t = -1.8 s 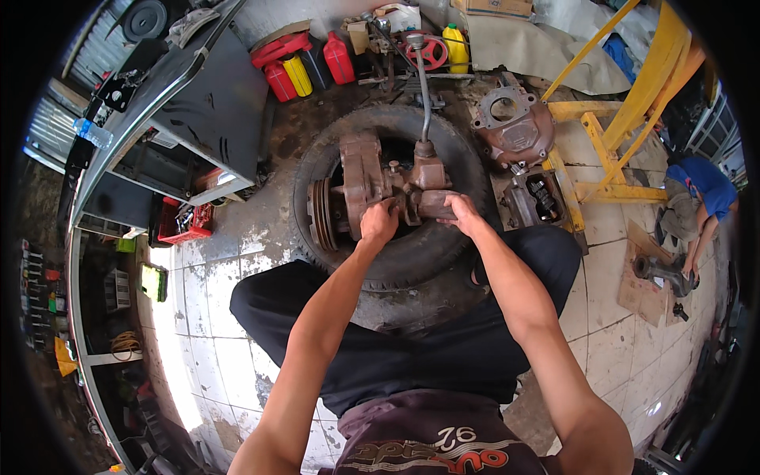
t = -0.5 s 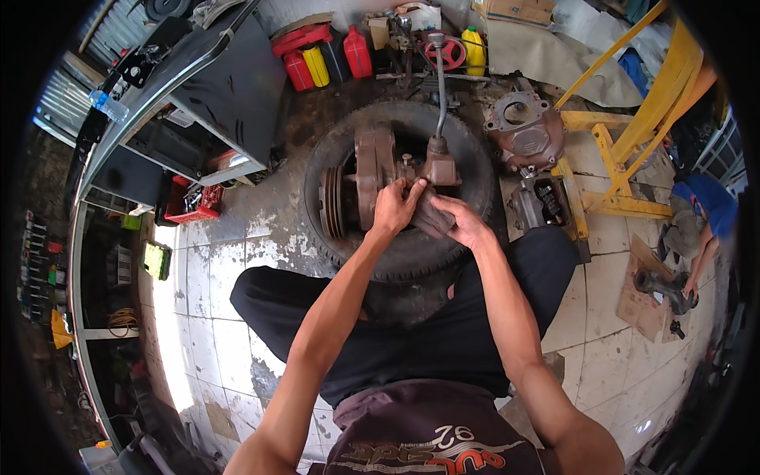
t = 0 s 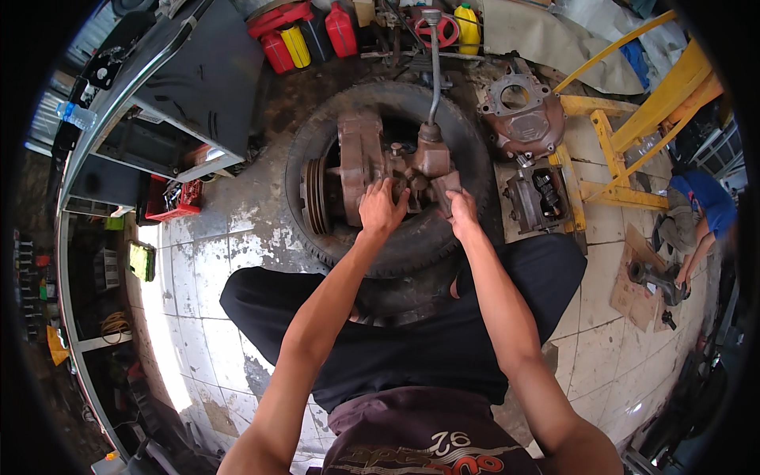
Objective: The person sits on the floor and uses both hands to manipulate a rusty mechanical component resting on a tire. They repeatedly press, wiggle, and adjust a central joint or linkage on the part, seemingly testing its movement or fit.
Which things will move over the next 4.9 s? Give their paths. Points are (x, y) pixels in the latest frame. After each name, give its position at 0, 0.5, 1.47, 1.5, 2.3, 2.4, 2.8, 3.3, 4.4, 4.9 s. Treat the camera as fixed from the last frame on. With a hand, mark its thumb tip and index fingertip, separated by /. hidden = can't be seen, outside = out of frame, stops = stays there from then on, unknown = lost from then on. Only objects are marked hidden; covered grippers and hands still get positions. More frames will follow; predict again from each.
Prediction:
piece of brown sandpaper: (446, 190) (445, 182) (440, 176) (437, 174) (442, 176) (442, 174) (444, 180) (444, 175) stops
left hand: (408, 188)/(395, 182) (416, 201)/(400, 173) (412, 200)/(395, 172) (411, 198)/(395, 171) (415, 206)/(399, 173) (415, 208)/(400, 172) (416, 215)/(402, 174) (416, 213)/(400, 173) (416, 211)/(394, 166) unknown
right hand: (448, 191)/(445, 184) (443, 199)/(441, 175) (436, 197)/(435, 165) (433, 197)/(432, 165) (445, 199)/(441, 167) stops

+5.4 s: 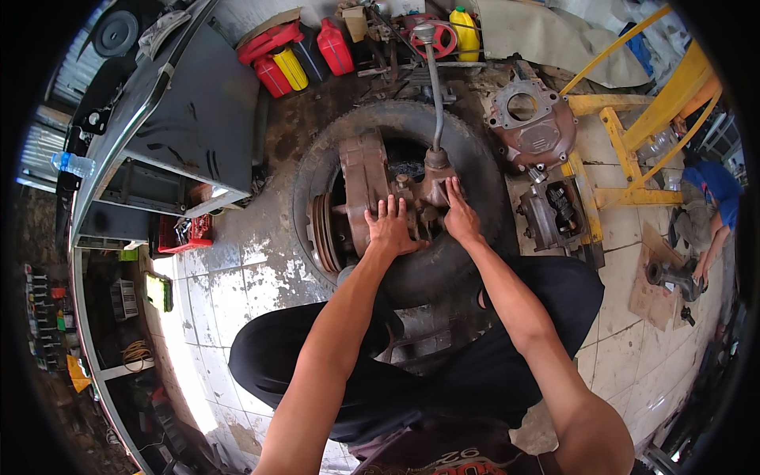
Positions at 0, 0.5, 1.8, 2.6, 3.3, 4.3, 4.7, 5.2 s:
right hand: (455, 213)/(450, 178) (452, 219)/(451, 187) (451, 219)/(453, 188) (451, 214)/(452, 182) (449, 226)/(448, 190) (449, 211)/(448, 173) (451, 222)/(451, 185) (453, 211)/(453, 172)

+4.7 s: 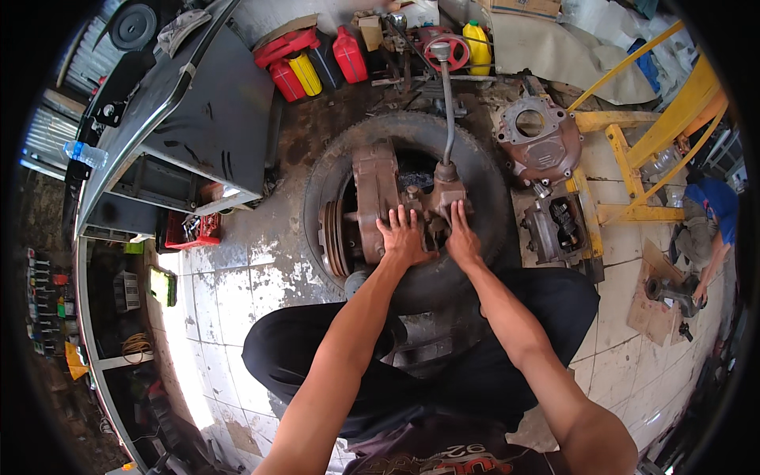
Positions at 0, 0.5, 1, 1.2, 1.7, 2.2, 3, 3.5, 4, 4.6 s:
piece of brown sandpaper: (456, 211) (459, 195) (453, 215) (454, 209) (453, 198) hidden hidden hidden hidden hidden
right hand: (455, 236)/(456, 200) (457, 225)/(458, 188) (455, 239)/(453, 203) (454, 233)/(453, 199) (449, 220)/(452, 186) (450, 246)/(451, 219) (459, 190)/(464, 196) (462, 188)/(465, 196) (464, 184)/(463, 193) (472, 221)/(469, 191)

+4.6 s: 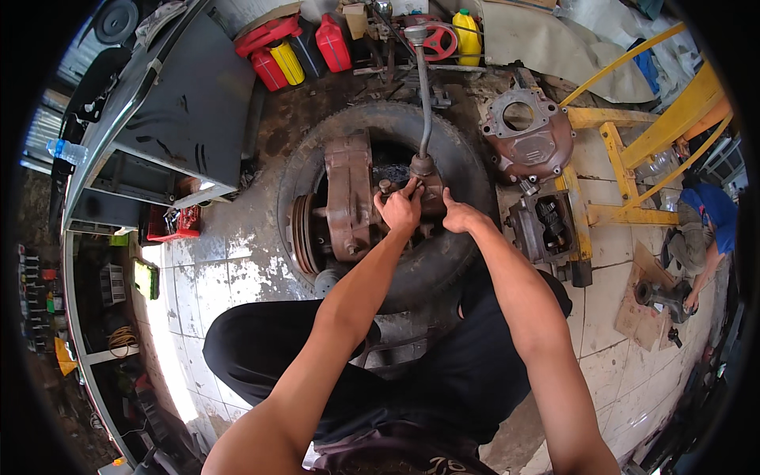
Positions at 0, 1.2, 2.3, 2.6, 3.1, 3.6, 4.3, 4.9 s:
left hand: (421, 189)/(414, 182) (420, 197)/(413, 182) (422, 205)/(415, 178) (425, 211)/(416, 177) (430, 209)/(415, 175) (434, 205)/(411, 172) (433, 210)/(406, 182) (428, 211)/(404, 186)
right hand: (451, 218)/(450, 185) (431, 228)/(448, 187) (422, 229)/(448, 189) (420, 228)/(447, 188) (417, 229)/(449, 187) (419, 230)/(448, 189) (420, 231)/(449, 186) (420, 236)/(449, 192)

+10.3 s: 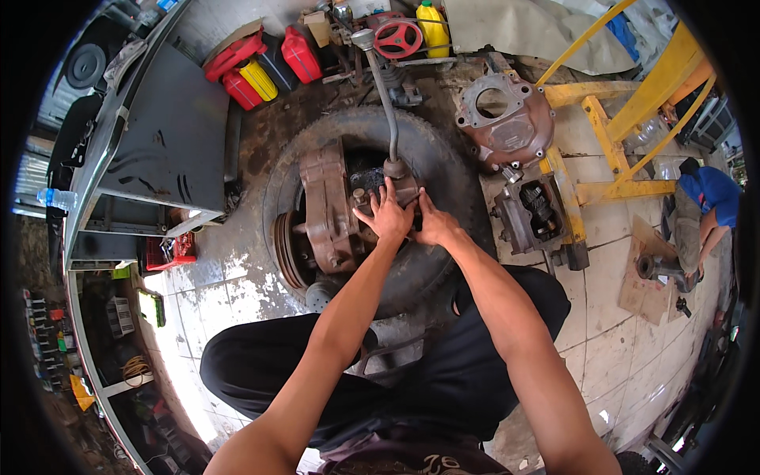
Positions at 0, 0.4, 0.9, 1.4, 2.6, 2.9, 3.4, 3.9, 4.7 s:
left hand: (416, 202)/(385, 177) (412, 193)/(381, 177) (414, 198)/(385, 181) (412, 198)/(384, 176) (406, 203)/(401, 197) (407, 202)/(394, 186) (415, 199)/(397, 179) (413, 201)/(401, 181) (415, 199)/(407, 180)
right hand: (409, 237)/(426, 187) (416, 234)/(425, 185) (420, 238)/(427, 188) (408, 238)/(428, 188) (410, 238)/(427, 189) (411, 238)/(427, 189) (411, 237)/(428, 187) (417, 232)/(430, 187) (420, 226)/(435, 182)

